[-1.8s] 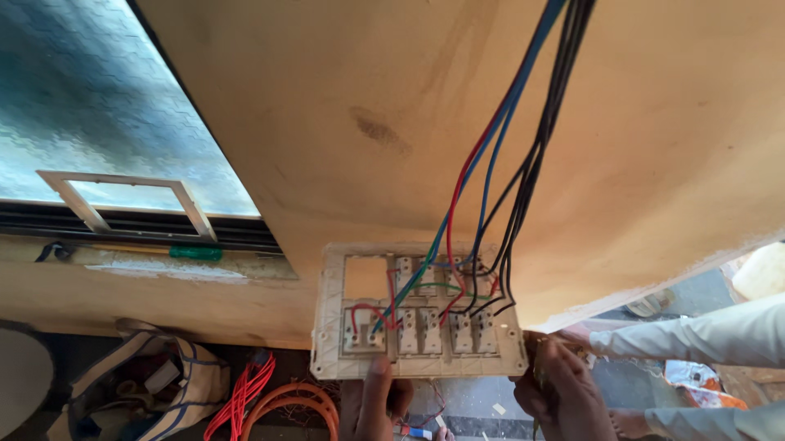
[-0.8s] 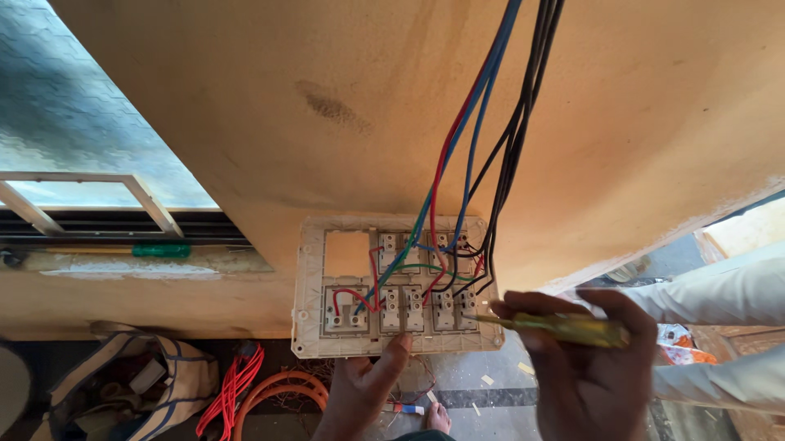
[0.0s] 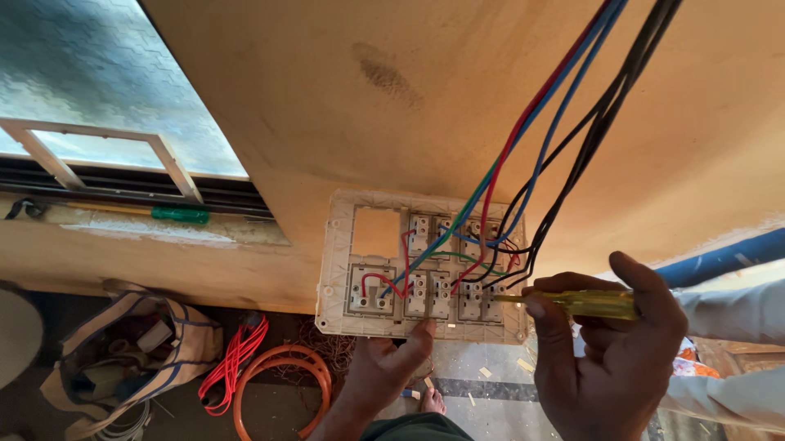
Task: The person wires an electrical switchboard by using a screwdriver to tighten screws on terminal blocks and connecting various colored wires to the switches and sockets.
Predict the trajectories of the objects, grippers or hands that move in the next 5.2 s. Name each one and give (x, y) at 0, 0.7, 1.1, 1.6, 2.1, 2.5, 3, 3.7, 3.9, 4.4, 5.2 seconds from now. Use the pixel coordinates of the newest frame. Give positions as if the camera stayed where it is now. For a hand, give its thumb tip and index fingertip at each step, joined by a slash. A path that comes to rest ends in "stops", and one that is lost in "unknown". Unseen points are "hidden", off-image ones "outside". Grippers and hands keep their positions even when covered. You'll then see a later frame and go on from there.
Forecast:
white switchboard panel: (423, 267) (426, 269) (429, 269) (428, 270) (426, 265) (429, 262) (427, 261) (436, 255) (432, 249) (429, 253) (428, 262)
yellow tester screwdriver: (570, 301) (562, 304) (560, 310) (537, 316) (527, 318) (548, 321) (545, 312) (483, 340) (458, 331) (421, 345) (525, 365)
left hand: (426, 330)/(430, 329) (428, 335)/(428, 339) (430, 341)/(430, 343) (432, 346)/(432, 344) (431, 334)/(429, 336) (433, 328)/(429, 343) (431, 325)/(423, 345) (437, 328)/(436, 333) (434, 323)/(434, 326) (429, 327)/(430, 325) (433, 332)/(430, 339)
right hand: (539, 304)/(621, 267) (532, 296)/(589, 267) (533, 313)/(583, 274) (529, 315)/(560, 270) (521, 318)/(553, 286) (522, 312)/(555, 311) (531, 309)/(569, 307) (477, 348)/(522, 336) (453, 335)/(492, 326) (417, 343)/(440, 341) (525, 365)/(567, 368)

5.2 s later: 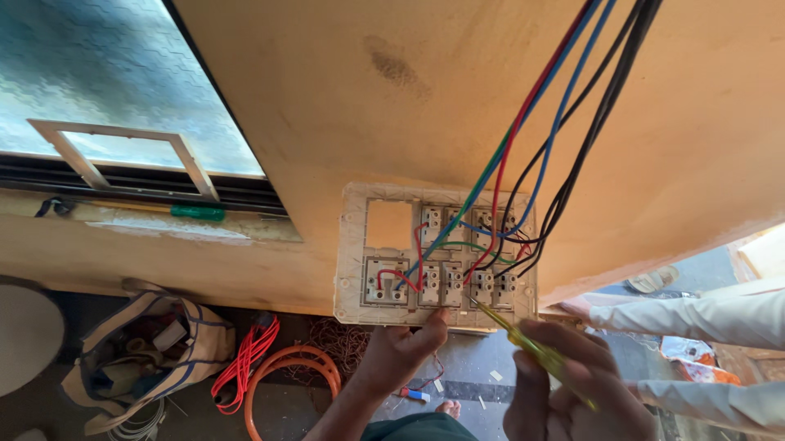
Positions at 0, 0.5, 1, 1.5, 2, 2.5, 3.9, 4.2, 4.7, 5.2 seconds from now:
white switchboard panel: (437, 258) (438, 257) (442, 259) (446, 257) (442, 257) (444, 260) (446, 271) (442, 269) (441, 268) (449, 270)
yellow tester screwdriver: (535, 352) (531, 343) (546, 353) (548, 346) (552, 362) (589, 339) (580, 302) (601, 304) (570, 306) (572, 304)
left hand: (443, 327)/(440, 335) (442, 323)/(441, 336) (444, 325)/(442, 337) (447, 326)/(444, 339) (445, 326)/(441, 342) (447, 326)/(442, 344) (440, 326)/(433, 366) (440, 320)/(438, 365) (432, 317)/(448, 359) (436, 321)/(444, 367)
right hand: (536, 353)/(576, 353) (521, 340)/(571, 349) (533, 349)/(583, 358) (535, 343)/(576, 349) (532, 353)/(581, 359) (567, 335)/(610, 335) (599, 300)/(619, 291) (626, 302)/(637, 294) (596, 304)/(605, 294) (592, 301)/(605, 296)

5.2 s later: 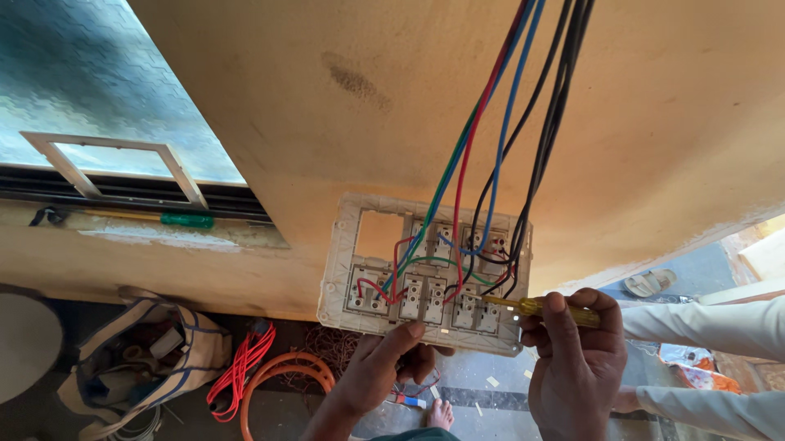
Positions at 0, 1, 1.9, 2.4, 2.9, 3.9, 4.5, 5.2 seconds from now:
yellow tester screwdriver: (540, 307) (533, 299) (530, 312) (527, 309) (550, 332) (549, 339) (551, 335) (547, 333)
left hand: (411, 325)/(419, 370) (410, 314)/(432, 350) (408, 322)/(427, 359) (407, 315)/(418, 358) (413, 316)/(435, 353) (407, 317)/(433, 351) (409, 319)/(421, 354) (408, 315)/(440, 344)
right hand: (559, 304)/(572, 299) (559, 295)/(565, 286) (550, 314)/(557, 305) (548, 309)/(555, 301) (562, 336)/(594, 324) (547, 342)/(590, 337) (550, 340)/(585, 330) (534, 334)/(582, 334)

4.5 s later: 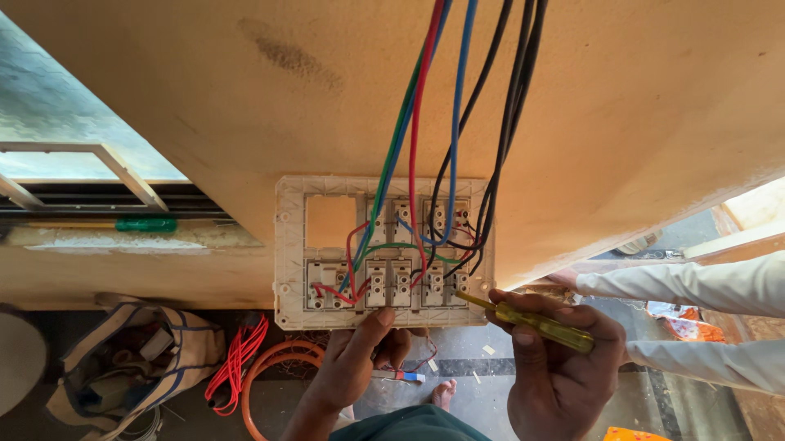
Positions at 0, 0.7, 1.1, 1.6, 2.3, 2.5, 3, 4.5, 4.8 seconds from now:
yellow tester screwdriver: (527, 322) (523, 320) (501, 329) (441, 356) (518, 316) (520, 305) (470, 350) (520, 325) (484, 352)
left hand: (380, 312)/(396, 347) (378, 309)/(416, 334) (378, 308)/(419, 335) (375, 310)/(414, 333) (377, 306)/(388, 344) (375, 304)/(387, 342) (375, 310)/(410, 335) (378, 316)/(392, 354) (376, 317)/(396, 348)
right hand: (527, 328)/(564, 314) (510, 322)/(560, 319) (492, 325)/(543, 334) (430, 370)/(440, 384) (518, 320)/(558, 322) (514, 312)/(549, 306) (460, 368)/(474, 360) (513, 325)/(556, 332) (479, 389)/(494, 383)

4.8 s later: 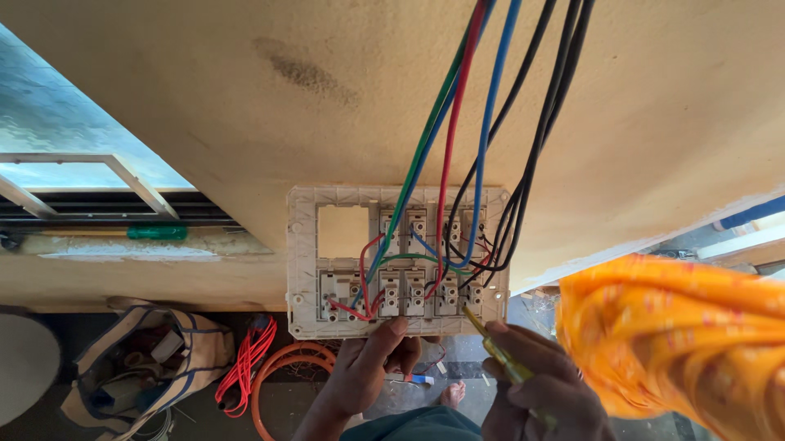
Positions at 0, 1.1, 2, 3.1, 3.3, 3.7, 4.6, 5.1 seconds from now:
yellow tester screwdriver: (505, 359) (583, 352) (560, 367) (585, 330) (583, 320) (600, 349) (573, 349) (580, 314)
left hand: (394, 320)/(414, 352) (405, 319)/(420, 337) (398, 318)/(410, 350) (404, 319)/(414, 355) (409, 312)/(420, 350) (403, 313)/(418, 338) (405, 314)/(413, 354) (402, 310)/(412, 349)
right hand: (500, 396)/(516, 391) (575, 352)/(625, 367) (547, 360)/(594, 372) (584, 333)/(633, 345) (582, 324)/(617, 323) (595, 349)/(647, 361) (570, 338)/(610, 353) (579, 321)/(621, 325)

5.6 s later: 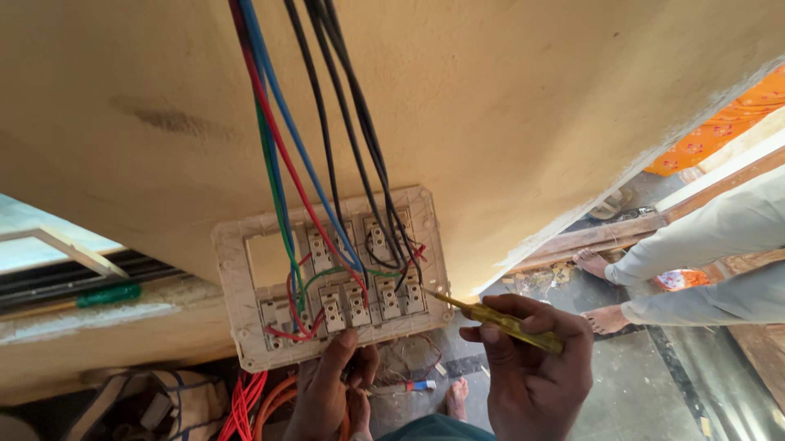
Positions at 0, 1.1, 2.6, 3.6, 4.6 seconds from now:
yellow tester screwdriver: (498, 321) (485, 286) (485, 314) (499, 287) (487, 277)
left hand: (344, 330)/(361, 365) (343, 334)/(358, 360) (345, 338)/(359, 347) (349, 331)/(366, 355) (345, 332)/(362, 360)
right hand: (497, 325)/(535, 321) (487, 292)/(509, 277) (486, 318)/(514, 319) (499, 284)/(517, 271) (492, 274)/(513, 267)

